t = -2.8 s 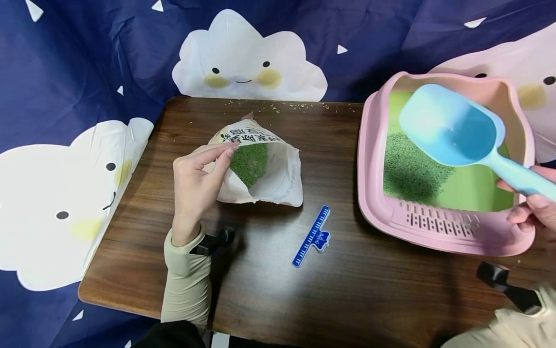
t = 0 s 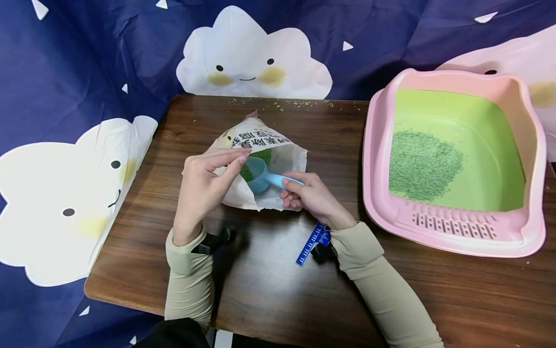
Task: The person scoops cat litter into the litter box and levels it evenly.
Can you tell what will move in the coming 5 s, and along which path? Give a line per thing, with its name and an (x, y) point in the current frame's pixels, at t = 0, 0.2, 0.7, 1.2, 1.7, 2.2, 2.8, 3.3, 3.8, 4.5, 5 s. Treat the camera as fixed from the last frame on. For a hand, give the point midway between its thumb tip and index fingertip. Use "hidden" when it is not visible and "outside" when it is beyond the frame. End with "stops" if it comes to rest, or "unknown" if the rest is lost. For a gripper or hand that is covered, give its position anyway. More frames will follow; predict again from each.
light blue plastic scoop: (264, 176) (264, 176) (264, 176) (266, 173) (270, 165) (275, 160) (281, 162) (288, 166) (297, 168) (316, 171) (331, 172)
left hand: (254, 155) (254, 155) (254, 154) (254, 154) (250, 151) (245, 147) stops
right hand: (286, 180) (287, 180) (286, 180) (292, 178) (303, 171) (311, 168) (319, 171) (329, 175) (345, 178) (371, 182) (394, 183)

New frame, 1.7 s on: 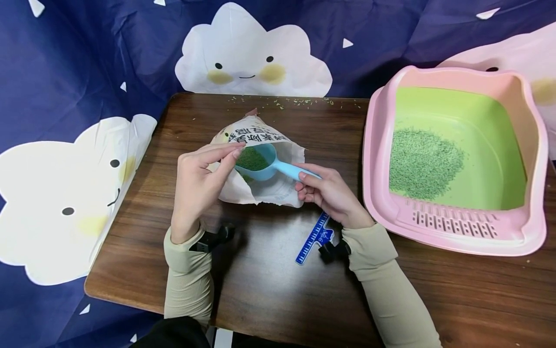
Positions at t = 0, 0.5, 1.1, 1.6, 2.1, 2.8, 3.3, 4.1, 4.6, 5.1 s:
light blue plastic scoop: (269, 163) (275, 159) (280, 160) (287, 165) (296, 167) (315, 170) (331, 170) (388, 150) (442, 142) (475, 138)
right hand: (302, 170) (311, 167) (319, 170) (329, 173) (345, 177) (371, 181) (394, 182) (456, 174) (511, 170) (538, 171)

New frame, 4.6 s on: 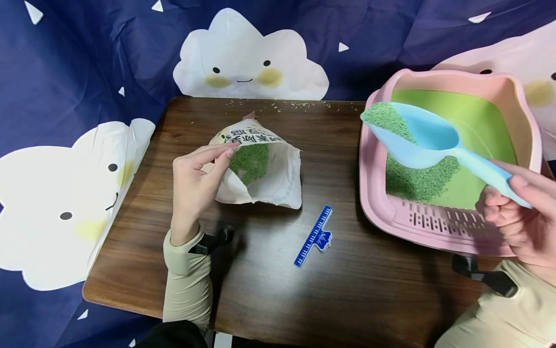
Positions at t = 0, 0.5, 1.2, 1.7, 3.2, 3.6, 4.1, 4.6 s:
light blue plastic scoop: (436, 143) (469, 139) (456, 133) (439, 137) (440, 142) (440, 142) (456, 144) (468, 146)
right hand: (504, 170) (531, 171) (497, 166) (473, 164) (466, 166) (466, 164) (475, 168) (482, 168)

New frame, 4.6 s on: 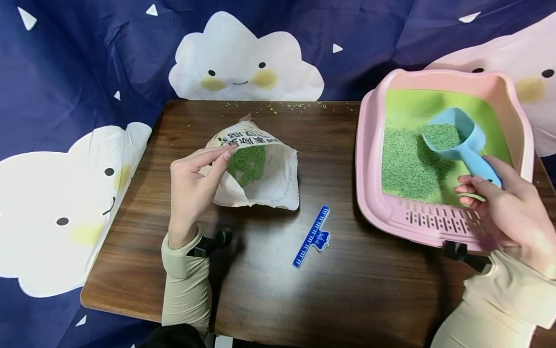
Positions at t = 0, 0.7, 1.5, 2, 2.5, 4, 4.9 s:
light blue plastic scoop: (461, 144) (480, 147) (487, 165) (487, 173) (490, 176) (503, 186) (504, 173)
right hand: (476, 166) (488, 167) (492, 182) (497, 193) (505, 199) (540, 207) (548, 201)

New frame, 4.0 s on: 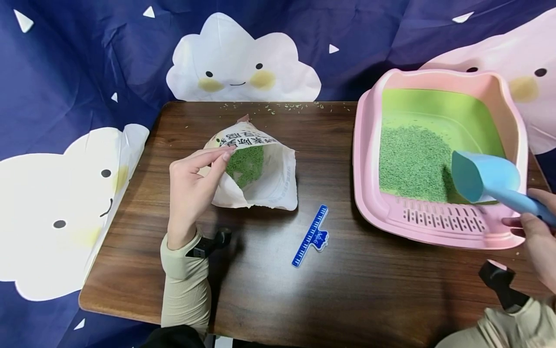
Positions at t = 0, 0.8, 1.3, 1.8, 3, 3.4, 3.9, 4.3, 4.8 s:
light blue plastic scoop: (499, 184) (499, 171) (481, 163) (455, 151) (329, 173) (320, 174) (321, 166) (322, 165) (321, 157)
printed cat litter bag: (252, 166) (252, 166) (252, 166) (251, 165) (249, 166) (249, 166) (248, 166) (248, 169) (241, 178)

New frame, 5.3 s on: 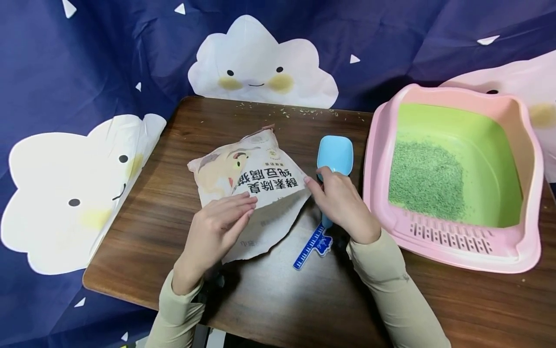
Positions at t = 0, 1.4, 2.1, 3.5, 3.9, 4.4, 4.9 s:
printed cat litter bag: (248, 187) (248, 190) (247, 190) (247, 179) (246, 178) (242, 175) (247, 179)
left hand: (260, 210) (214, 219) (215, 224) (199, 213) (209, 217) (214, 219) (220, 225)
right hand: (317, 175) (310, 177) (316, 175) (318, 162) (310, 172) (315, 168) (325, 208)

